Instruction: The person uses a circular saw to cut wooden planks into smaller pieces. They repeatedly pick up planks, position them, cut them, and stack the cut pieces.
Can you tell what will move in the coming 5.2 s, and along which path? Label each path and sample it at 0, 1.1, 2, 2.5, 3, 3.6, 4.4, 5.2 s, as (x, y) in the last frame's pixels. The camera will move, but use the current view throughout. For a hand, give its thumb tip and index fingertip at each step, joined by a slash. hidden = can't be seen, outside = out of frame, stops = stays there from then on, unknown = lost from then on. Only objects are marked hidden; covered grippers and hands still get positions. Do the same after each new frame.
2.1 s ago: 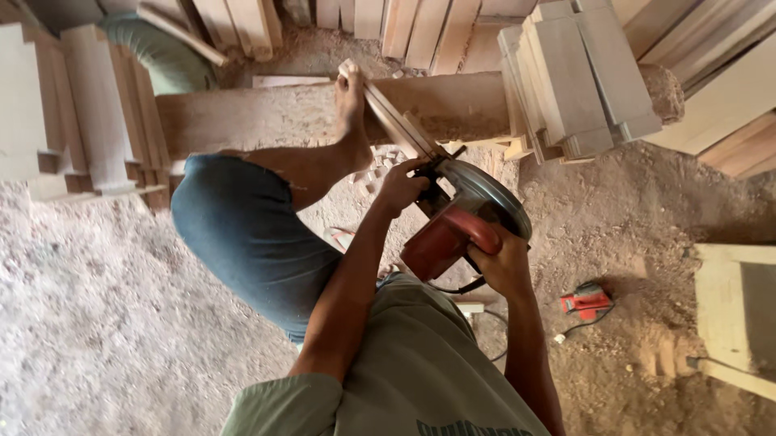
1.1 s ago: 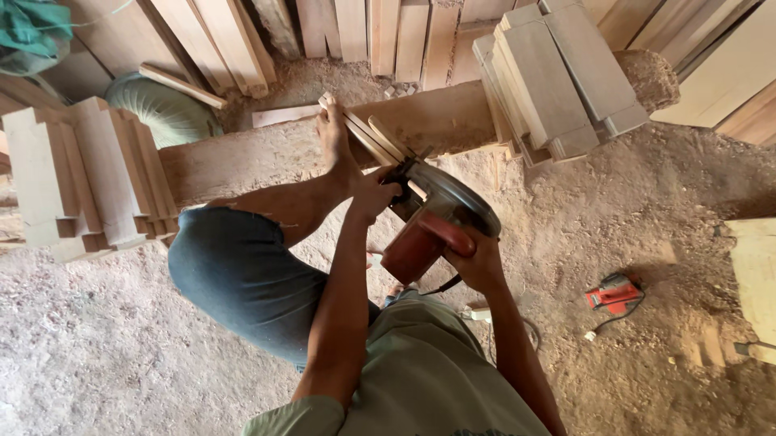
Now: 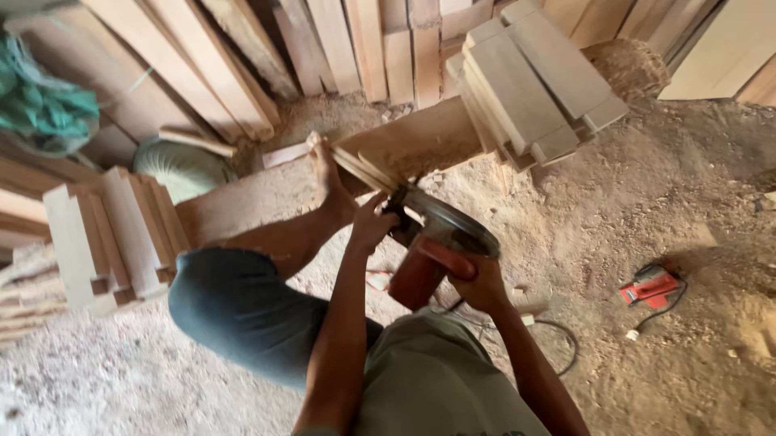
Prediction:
red and silver circular saw: (439, 246) (517, 301) (517, 323) (518, 325) (513, 316) (430, 242) (431, 226) (425, 222)
short wooden plank with tenon ends: (354, 167) (381, 167) (403, 146) (369, 156) (357, 176) (343, 166) stops
left hand: (397, 220)/(386, 192) (355, 171)/(401, 158) (398, 127)/(399, 125) (398, 172)/(399, 164) (367, 185)/(371, 161) (393, 223)/(385, 200) (391, 207)/(389, 191) (388, 203)/(386, 187)
right hand: (451, 275)/(451, 256) (494, 329)/(491, 304) (485, 359)/(487, 330) (491, 355)/(494, 326) (507, 341)/(510, 322) (430, 267)/(431, 246) (435, 251)/(433, 236) (430, 246)/(428, 235)

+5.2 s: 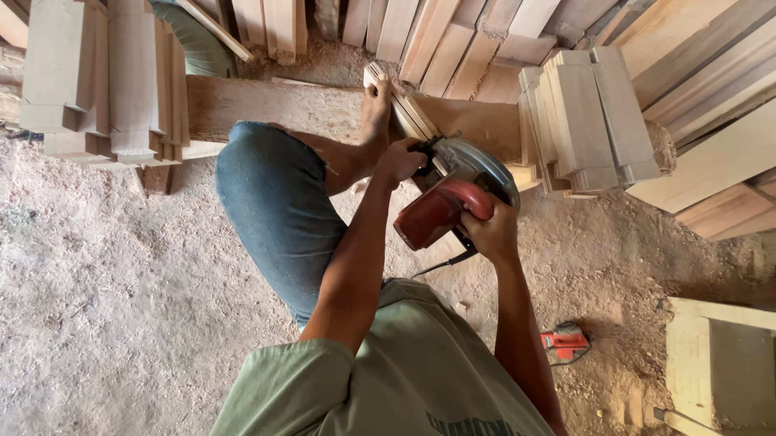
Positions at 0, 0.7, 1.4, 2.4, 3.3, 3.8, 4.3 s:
red and silver circular saw: (458, 194) (470, 212) (453, 197) (442, 201) (523, 264) (538, 271) (459, 216)
left hand: (424, 163)/(425, 148) (431, 174)/(434, 158) (417, 159)/(423, 143) (417, 172)/(412, 142) (401, 154)/(403, 158) (409, 162)/(420, 164) (417, 173)/(411, 152)
right hand: (464, 214)/(466, 204) (474, 231)/(480, 215) (454, 216)/(462, 197) (446, 236)/(449, 225) (497, 283)/(497, 268) (511, 288)/(519, 273) (466, 237)/(475, 218)

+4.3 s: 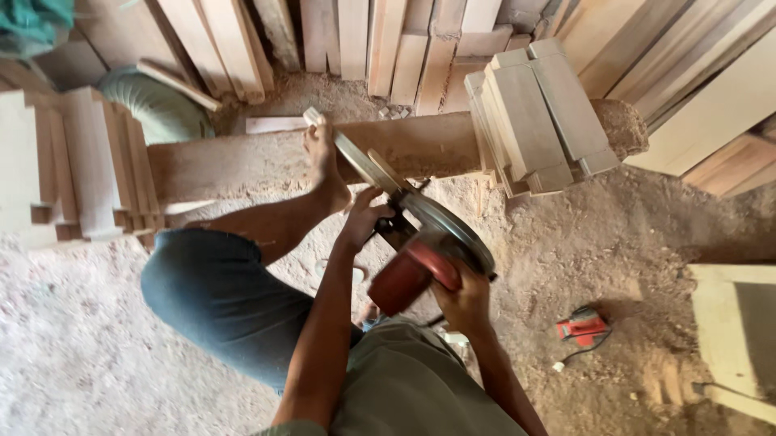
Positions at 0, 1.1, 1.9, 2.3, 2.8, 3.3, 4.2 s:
red and silver circular saw: (430, 252) (416, 238) (425, 246) (411, 234) (410, 234) (401, 230) (495, 347)
short wooden plank with tenon ends: (355, 156) (355, 156) (355, 156) (355, 156) (355, 156) (355, 156) (373, 160)
left hand: (386, 212)/(378, 190) (383, 201)/(385, 191) (391, 210)/(388, 189) (379, 201)/(381, 183) (383, 205)/(376, 178) (381, 208)/(370, 176) (382, 168)/(385, 173)
right hand: (435, 279)/(441, 259) (421, 264)/(423, 253) (432, 276)/(436, 263) (421, 268)/(426, 255) (418, 268)/(419, 259) (409, 265)/(411, 257) (474, 360)/(485, 326)

